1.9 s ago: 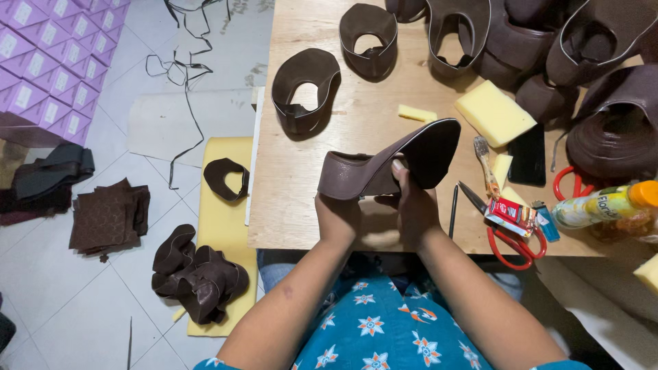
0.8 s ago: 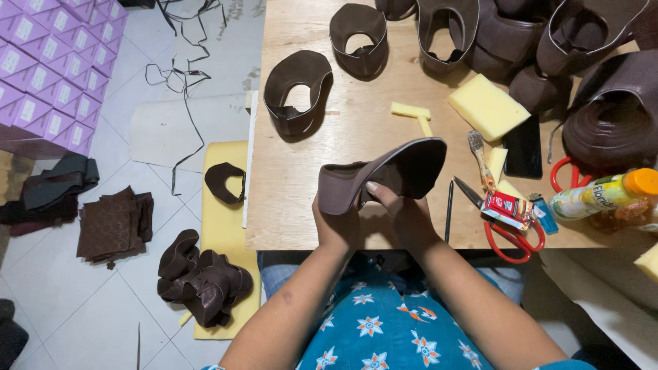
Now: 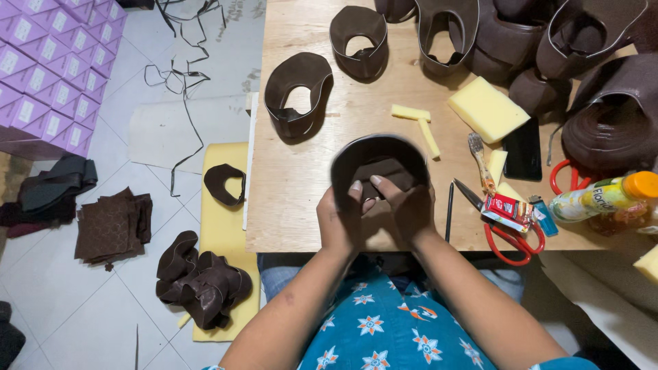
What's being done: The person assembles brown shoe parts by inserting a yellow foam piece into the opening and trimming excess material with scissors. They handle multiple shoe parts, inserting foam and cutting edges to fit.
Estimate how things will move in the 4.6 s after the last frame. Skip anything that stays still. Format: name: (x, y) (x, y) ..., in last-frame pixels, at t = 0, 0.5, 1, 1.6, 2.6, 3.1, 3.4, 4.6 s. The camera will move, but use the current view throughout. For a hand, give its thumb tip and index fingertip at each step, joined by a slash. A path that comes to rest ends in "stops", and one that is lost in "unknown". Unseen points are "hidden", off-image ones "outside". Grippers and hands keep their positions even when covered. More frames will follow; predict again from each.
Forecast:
brown leather shoe upper: (378, 170) (382, 176) (348, 190) (325, 152) (299, 143) (351, 185) (330, 170) (334, 173)
thin metal rod: hidden hidden (424, 175) (406, 185) (367, 201) (369, 202) stops
left hand: (357, 183)/(362, 179) (361, 189)/(350, 172) (349, 192)/(349, 174) (336, 172)/(340, 170) (318, 175)/(325, 170) (322, 172)/(334, 170) (332, 177)/(337, 166) (336, 182)/(339, 172)
right hand: (379, 179)/(385, 166) (384, 182)/(377, 177) (398, 187)/(398, 178) (411, 201)/(419, 192) (373, 210)/(369, 206) (381, 216)/(379, 212) (378, 208)/(368, 210) (377, 204)/(365, 210)

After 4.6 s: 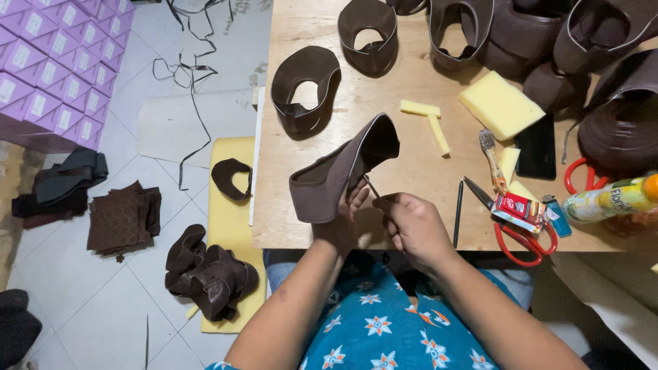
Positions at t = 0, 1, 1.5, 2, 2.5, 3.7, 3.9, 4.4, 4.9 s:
brown leather shoe upper: (341, 170) (353, 177) (365, 192) (345, 167) (355, 177) (343, 166) (356, 169) (384, 173) (365, 190)
thin metal rod: (379, 201) (384, 208) (403, 251) (394, 231) (386, 213) (391, 250) (408, 217) (410, 204) (412, 191)
left hand: (343, 179)/(347, 168) (360, 181)/(367, 183) (354, 180)/(352, 178) (360, 180)/(372, 185) (347, 195)/(354, 193) (344, 171)/(344, 166) (363, 186)/(364, 172) (353, 180)/(360, 170) (365, 179)/(374, 176)
right hand: (384, 201)/(372, 207) (382, 203)/(372, 207) (391, 203)/(390, 224) (378, 199)/(379, 213) (386, 206)/(377, 212) (386, 232)/(380, 230) (396, 200)/(392, 195) (401, 166)/(394, 184) (388, 187)/(385, 183)

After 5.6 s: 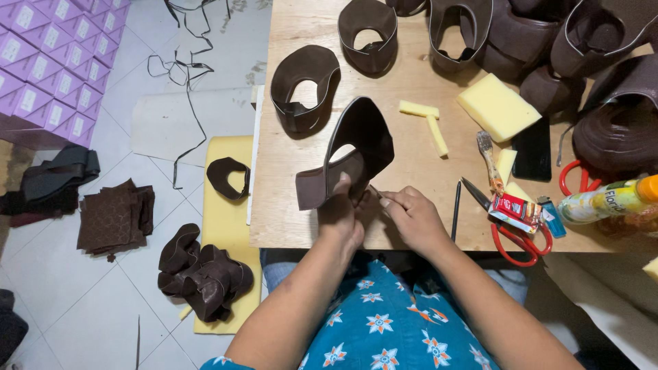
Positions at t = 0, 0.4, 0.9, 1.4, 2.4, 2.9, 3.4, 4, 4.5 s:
brown leather shoe upper: (347, 156) (362, 183) (376, 165) (371, 145) (360, 158) (359, 184) (377, 201) stops
thin metal rod: (385, 201) (408, 239) (418, 231) (421, 236) (413, 238) (425, 253) (428, 260) (422, 261) (420, 259)
left hand: (344, 174)/(356, 178) (352, 178)/(357, 175) (375, 197)/(388, 210) (395, 204)/(384, 190) (380, 193)/(374, 197) (382, 206)/(381, 200) (398, 214)/(403, 190) (385, 203)/(396, 186) (381, 213)/(389, 200)
right hand: (387, 205)/(383, 198) (387, 198)/(381, 202) (403, 202)/(395, 194) (404, 210)/(400, 202) (393, 211)/(395, 207) (396, 212)/(397, 216) (399, 212)/(397, 208) (397, 211)/(391, 204) (401, 208)/(400, 203)

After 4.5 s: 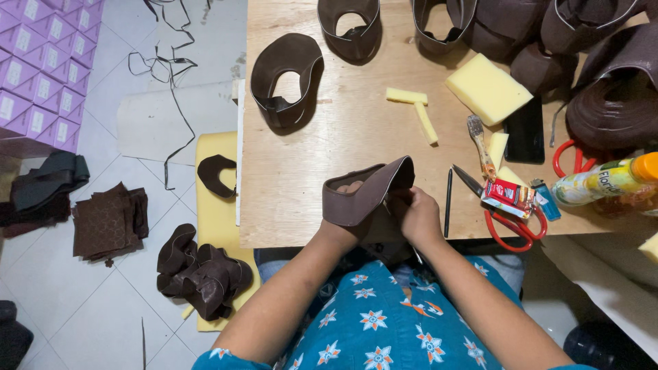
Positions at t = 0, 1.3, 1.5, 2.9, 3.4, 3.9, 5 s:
brown leather shoe upper: (365, 193) (336, 212) (343, 196) (368, 123) (399, 231) (376, 240) (378, 239)
thin metal rod: (414, 250) hidden hidden hidden (423, 225) stops
left hand: (372, 205)/(380, 191) (306, 232)/(303, 214) (304, 201)/(284, 176) (357, 174)/(360, 165) (317, 167)/(348, 170) (336, 197)/(349, 185) (356, 201)/(354, 191)
right hand: (393, 198)/(393, 193) (376, 190)/(384, 183) (369, 193)/(367, 185) (379, 162)/(377, 156) (379, 193)/(369, 187) (389, 208)/(380, 188) (369, 201)/(371, 193)

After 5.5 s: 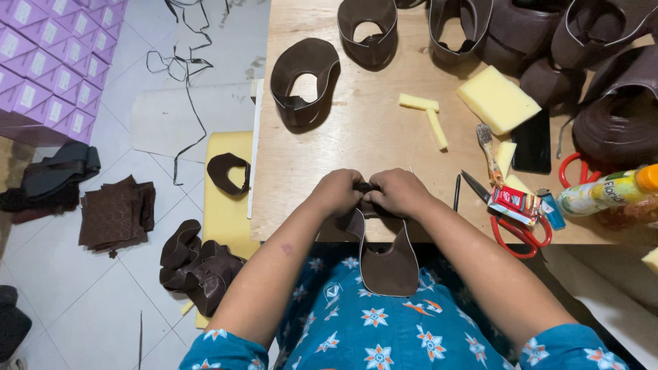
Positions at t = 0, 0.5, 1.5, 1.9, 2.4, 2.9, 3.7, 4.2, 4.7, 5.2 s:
brown leather shoe upper: (385, 238) (335, 138) (403, 96) (406, 100) (378, 103) (404, 137) (389, 120) (376, 142) (355, 116) (395, 140)
left hand: (360, 197)/(360, 189) (346, 151)/(342, 147) (356, 135)/(359, 141) (365, 131)/(369, 139) (368, 139)/(370, 147) (370, 144)/(363, 130) (358, 147)/(357, 146) (361, 151)/(360, 143) (352, 152)/(352, 152) (365, 156)/(360, 158)
right hand: (368, 198)/(376, 192) (389, 172)/(386, 150) (403, 131)/(395, 130) (398, 129)/(399, 120) (391, 136)/(395, 123) (390, 132)/(388, 129) (382, 151)/(377, 148) (385, 152)/(382, 147) (386, 152)/(397, 144) (381, 154)/(380, 147)

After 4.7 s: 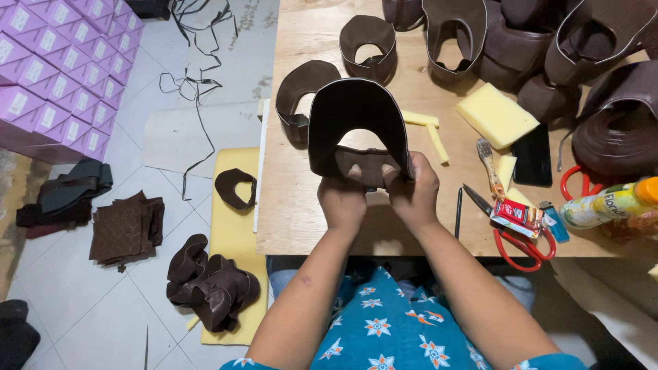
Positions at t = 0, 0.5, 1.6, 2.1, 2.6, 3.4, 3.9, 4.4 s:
brown leather shoe upper: (358, 134) (397, 156) (406, 147) (373, 162) (374, 128) (398, 216) (381, 215) (406, 160)
left hand: (355, 167)/(355, 168) (368, 171)/(363, 173) (366, 168)/(362, 172) (369, 176)/(374, 167) (369, 182)/(395, 191) (394, 220)/(403, 209) (376, 210)/(388, 194) (386, 201)/(386, 181)
right hand: (388, 167)/(399, 159) (383, 169)/(382, 163) (382, 168)/(378, 165) (390, 172)/(387, 159) (418, 194)/(411, 155) (414, 199)/(404, 191) (394, 212)/(380, 180) (415, 172)/(406, 156)

